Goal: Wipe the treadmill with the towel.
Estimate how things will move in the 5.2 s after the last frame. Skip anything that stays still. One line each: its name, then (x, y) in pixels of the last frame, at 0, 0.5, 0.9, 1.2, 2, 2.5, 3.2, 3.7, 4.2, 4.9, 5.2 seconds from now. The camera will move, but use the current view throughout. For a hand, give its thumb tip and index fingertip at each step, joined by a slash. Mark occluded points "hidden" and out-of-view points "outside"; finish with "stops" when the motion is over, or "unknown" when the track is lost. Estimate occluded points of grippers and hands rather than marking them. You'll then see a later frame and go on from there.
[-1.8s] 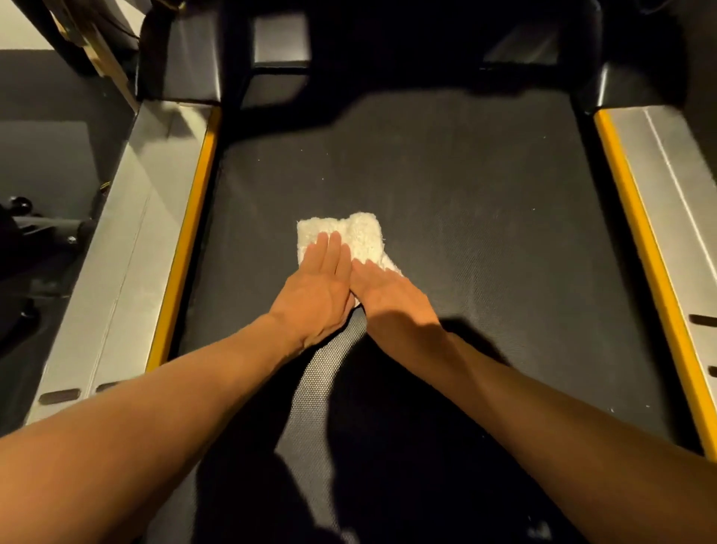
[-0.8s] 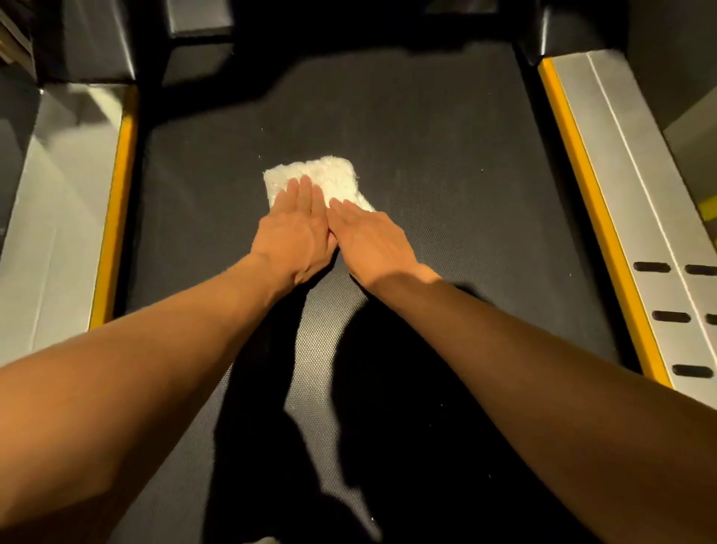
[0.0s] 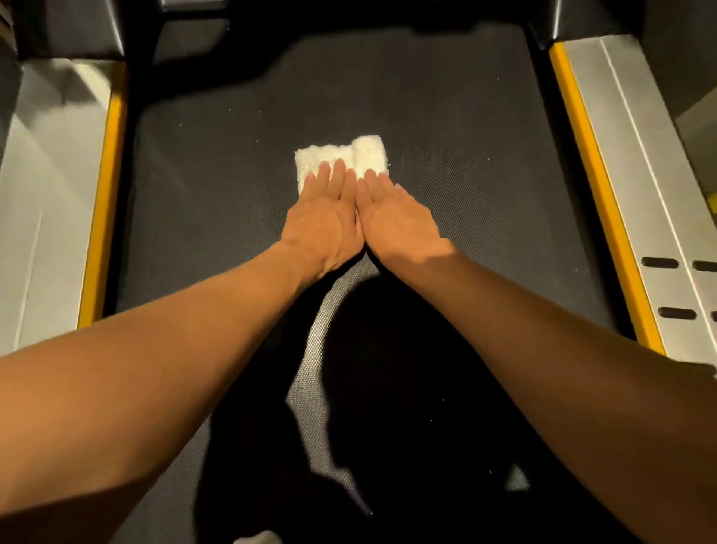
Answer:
white towel: (343, 174) (370, 197) (395, 195) (404, 184) (447, 212) (453, 188) (481, 200) (500, 212) (522, 236) (503, 257) (464, 244)
left hand: (358, 209)/(346, 170) (383, 235)/(371, 191) (408, 231)/(398, 189) (416, 223)/(414, 177) (444, 238)/(444, 186) (453, 207)/(450, 167) (474, 206)/(483, 177) (493, 225)/(510, 188) (512, 243)/(534, 213) (501, 261)/(515, 238) (452, 253)/(472, 221)
right hand: (369, 205)/(366, 166) (392, 231)/(387, 195) (422, 238)/(413, 206) (428, 218)/(424, 179) (481, 195)/(489, 165) (468, 186)/(462, 172) (511, 199)/(497, 182) (527, 213)/(520, 208) (550, 230)/(547, 221) (528, 272)/(522, 259) (499, 245)/(487, 233)

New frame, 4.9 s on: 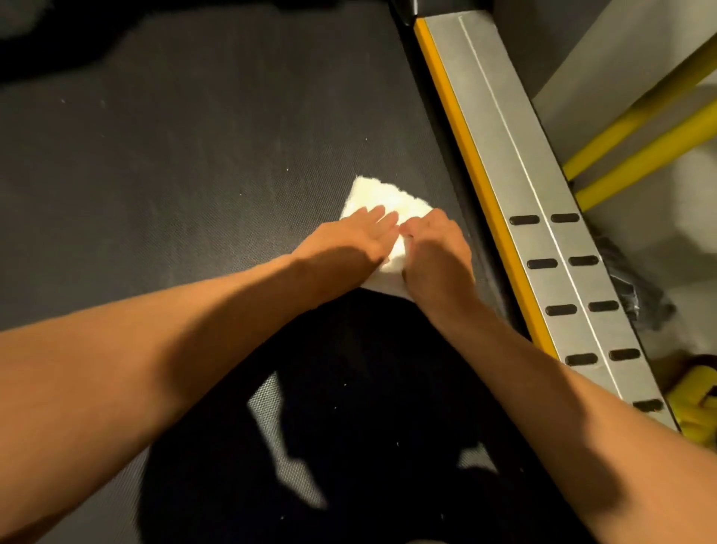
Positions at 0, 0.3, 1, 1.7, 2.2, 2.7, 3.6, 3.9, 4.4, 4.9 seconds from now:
white towel: (389, 233) (350, 225) (256, 231) (187, 260) (114, 274) (92, 291) (29, 354) (7, 365) (27, 400) (48, 389)
left hand: (384, 237)/(398, 213) (337, 236)/(354, 201) (232, 244)/(239, 212) (154, 282)/(159, 238) (108, 311)/(95, 265) (98, 332)/(63, 281) outside outside (1, 399)/outside (14, 403)/(10, 385)
right hand: (414, 245)/(408, 233) (382, 222)/(372, 212) (290, 222)/(274, 207) (226, 238)/(214, 237) (149, 267)/(139, 249) (120, 303)/(108, 283) (75, 330)/(70, 340) (46, 352)/(50, 363) (69, 378)/(56, 408) (68, 377)/(65, 368)

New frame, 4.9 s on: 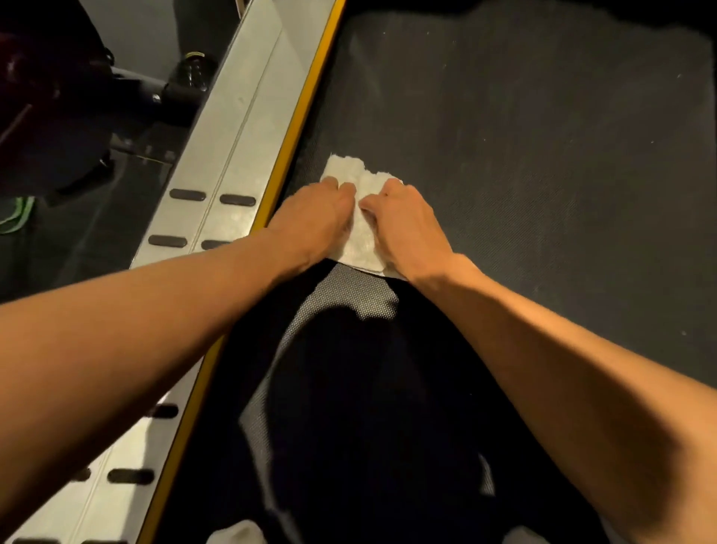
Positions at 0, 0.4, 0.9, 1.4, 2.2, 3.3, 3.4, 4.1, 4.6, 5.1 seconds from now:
white towel: (360, 215) (378, 222) (409, 241) (439, 272) (503, 283) (545, 267) (548, 286) (570, 305) (576, 274) (595, 297)
left hand: (347, 210)/(343, 200) (363, 222)/(363, 212) (398, 237)/(396, 229) (425, 267)/(422, 259) (490, 282)/(488, 273) (545, 267)/(537, 260) (547, 283)/(540, 276) (549, 294)/(552, 294) (560, 273)/(560, 263) (581, 307)/(584, 293)
right hand: (376, 213)/(368, 209) (401, 219)/(389, 217) (421, 232)/(424, 232) (439, 271)/(451, 277) (510, 281)/(518, 290) (565, 264)/(555, 254) (568, 286)/(554, 277) (595, 302)/(567, 288) (598, 271)/(580, 255) (621, 297)/(599, 275)

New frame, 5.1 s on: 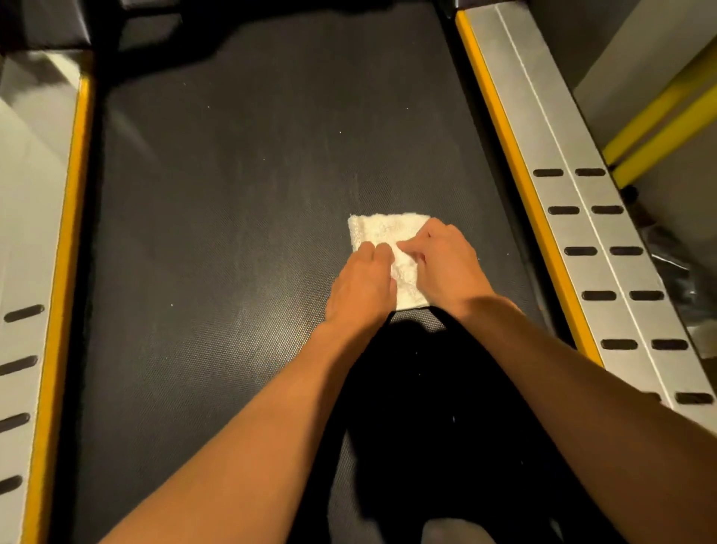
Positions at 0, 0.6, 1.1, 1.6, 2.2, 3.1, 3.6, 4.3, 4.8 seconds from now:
white towel: (398, 258) (415, 237) (441, 246) (444, 246) (476, 276) (501, 314) (478, 325) (462, 351) (384, 373)
left hand: (384, 273)/(386, 258) (394, 249)/(398, 232) (425, 255)/(428, 236) (425, 259)/(424, 250) (461, 293)/(465, 272) (485, 318)/(493, 304) (455, 315)/(456, 306) (437, 352)/(439, 327) (350, 374)/(343, 363)
right hand: (420, 249)/(399, 237) (435, 230)/(420, 221) (467, 238)/(446, 227) (466, 246)/(452, 223) (488, 272)/(491, 253) (518, 311)/(510, 300) (504, 322)/(494, 312) (462, 340)/(470, 332) (390, 399)/(373, 375)

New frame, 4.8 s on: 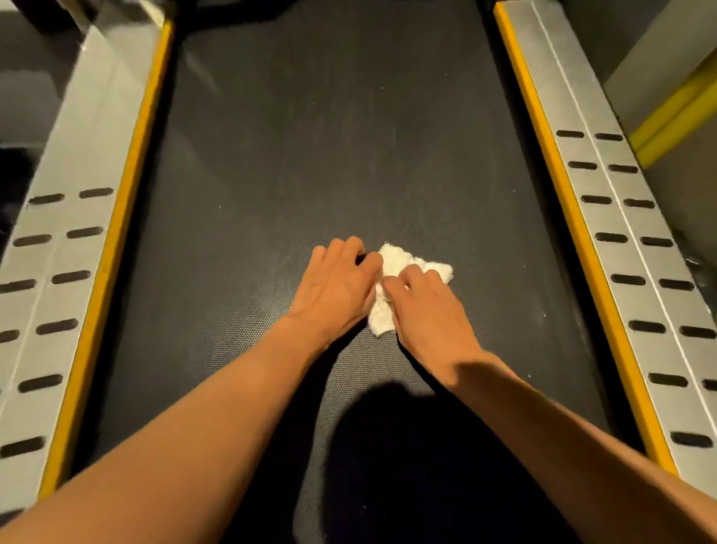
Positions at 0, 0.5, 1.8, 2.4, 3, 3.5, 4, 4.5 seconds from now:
white towel: (406, 284) (390, 264) (277, 258) (208, 297) (190, 318) (205, 347) (255, 320) (314, 303)
left hand: (376, 274)/(369, 272) (279, 303)/(278, 279) (205, 318)/(190, 288) (159, 309)/(155, 288) (148, 340)/(151, 315) (203, 372)/(199, 371) (239, 344)/(243, 338) (311, 327)/(313, 298)
right hand: (407, 314)/(394, 289) (385, 279)/(379, 264) (275, 269)/(261, 256) (212, 315)/(190, 309) (188, 359)/(153, 330) (214, 362)/(216, 367) (284, 342)/(265, 340) (340, 329)/(318, 319)

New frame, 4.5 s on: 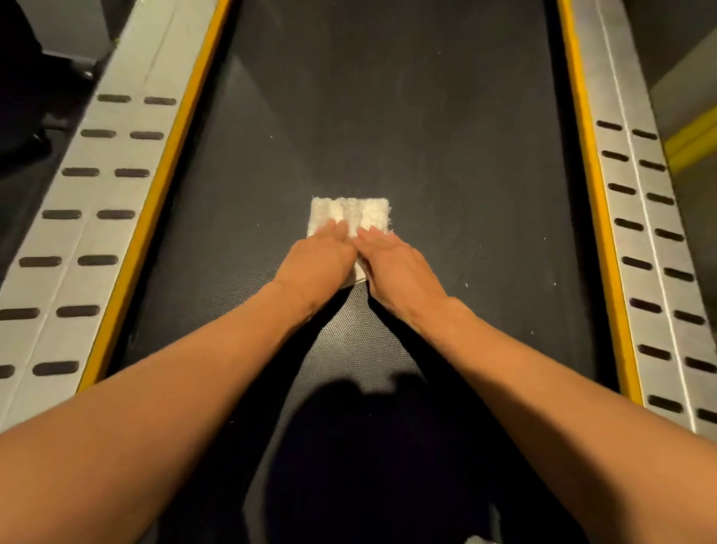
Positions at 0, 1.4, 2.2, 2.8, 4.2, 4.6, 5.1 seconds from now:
white towel: (351, 236) (465, 254) (456, 226) (483, 233) (521, 251) (529, 287) (552, 310)
left hand: (346, 255)/(350, 231) (451, 269)/(466, 237) (439, 242)/(444, 218) (472, 251)/(479, 219) (510, 270)/(519, 243) (525, 306)/(531, 272) (540, 340)/(550, 300)
right hand: (370, 263)/(352, 251) (486, 285)/(471, 257) (472, 260)/(458, 215) (512, 278)/(488, 228) (548, 289)/(524, 257) (556, 320)/(528, 294) (574, 350)/(552, 302)

